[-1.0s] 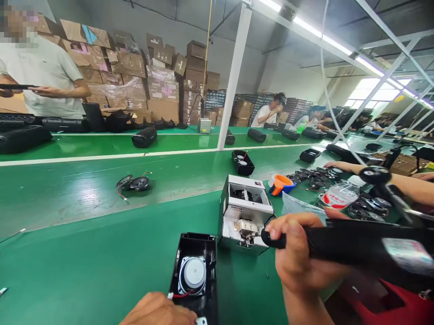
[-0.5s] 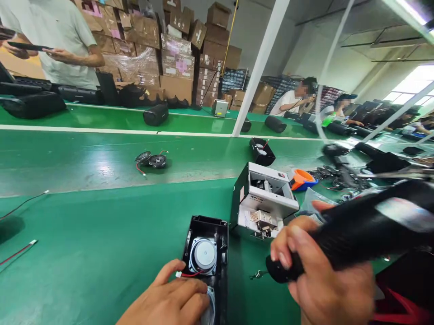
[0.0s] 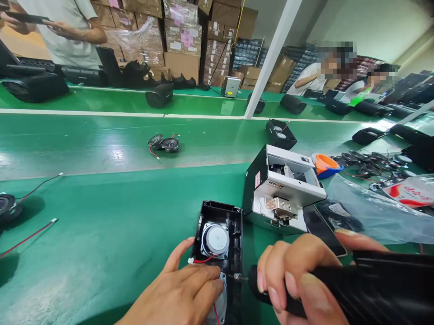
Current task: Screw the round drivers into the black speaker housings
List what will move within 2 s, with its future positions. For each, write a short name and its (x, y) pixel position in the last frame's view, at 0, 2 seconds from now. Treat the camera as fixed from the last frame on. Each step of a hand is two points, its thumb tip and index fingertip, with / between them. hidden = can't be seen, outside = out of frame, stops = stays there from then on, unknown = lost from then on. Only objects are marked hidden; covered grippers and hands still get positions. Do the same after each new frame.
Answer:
black electric screwdriver: (359, 291) outside
black speaker housing with two round drivers: (216, 269) (218, 248)
left hand: (217, 298)/(224, 285) (199, 273)/(221, 268)
right hand: (301, 263)/(334, 230) (376, 199)/outside

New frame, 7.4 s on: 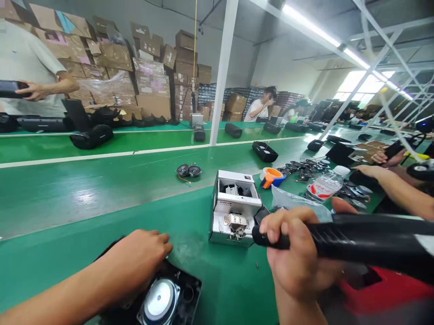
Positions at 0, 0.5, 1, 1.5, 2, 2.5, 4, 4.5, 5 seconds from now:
black electric screwdriver: (353, 240) (268, 208) (296, 196) (285, 228) (252, 205) (240, 200) (217, 222) (303, 201) (278, 235)
black speaker housing with two round drivers: (149, 287) (185, 304) (186, 302) (188, 301) (190, 295) (190, 295) hidden hidden (188, 303)
left hand: (157, 255)/(160, 264) (165, 292)/(179, 255) unknown
right hand: (294, 218)/(336, 204) (241, 209)/(253, 198) (254, 193)/(272, 183) (253, 217)/(275, 189) (217, 211)/(232, 191) (209, 216)/(216, 202) (188, 245)/(200, 230) (249, 200)/(265, 189) unknown

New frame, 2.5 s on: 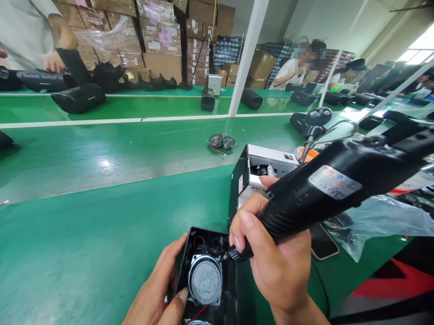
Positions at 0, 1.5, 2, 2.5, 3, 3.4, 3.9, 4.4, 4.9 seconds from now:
black electric screwdriver: (309, 194) (256, 222) outside outside outside outside outside (305, 318) (304, 323)
black speaker housing with two round drivers: (207, 291) hidden hidden (206, 304) stops
right hand: (243, 211)/(257, 191) (212, 252)/(232, 232) (326, 196)/(370, 180) unknown

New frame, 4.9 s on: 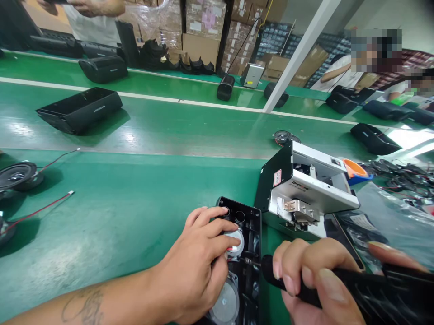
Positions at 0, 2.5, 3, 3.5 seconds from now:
left hand: (221, 255)/(246, 250) (214, 251)/(237, 221) (245, 293)/(252, 294) outside/(251, 239)

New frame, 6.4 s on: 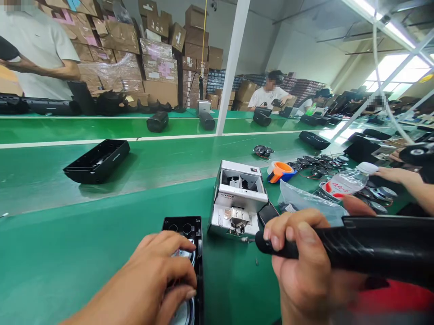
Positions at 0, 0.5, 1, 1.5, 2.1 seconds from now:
black electric screwdriver: (353, 246) (298, 216) (260, 270) (241, 239) (252, 242)
black speaker housing with two round drivers: (182, 277) (170, 287) (167, 283) (170, 278) (176, 279)
left hand: (189, 280)/(195, 293) (230, 182)/(237, 177) (169, 255)/(174, 226) (166, 260)/(175, 229) (171, 260)/(176, 229)
right hand: (300, 220)/(345, 198) (251, 214)/(268, 197) (252, 242)/(282, 211) (210, 238)/(223, 212) (199, 254)/(209, 235)

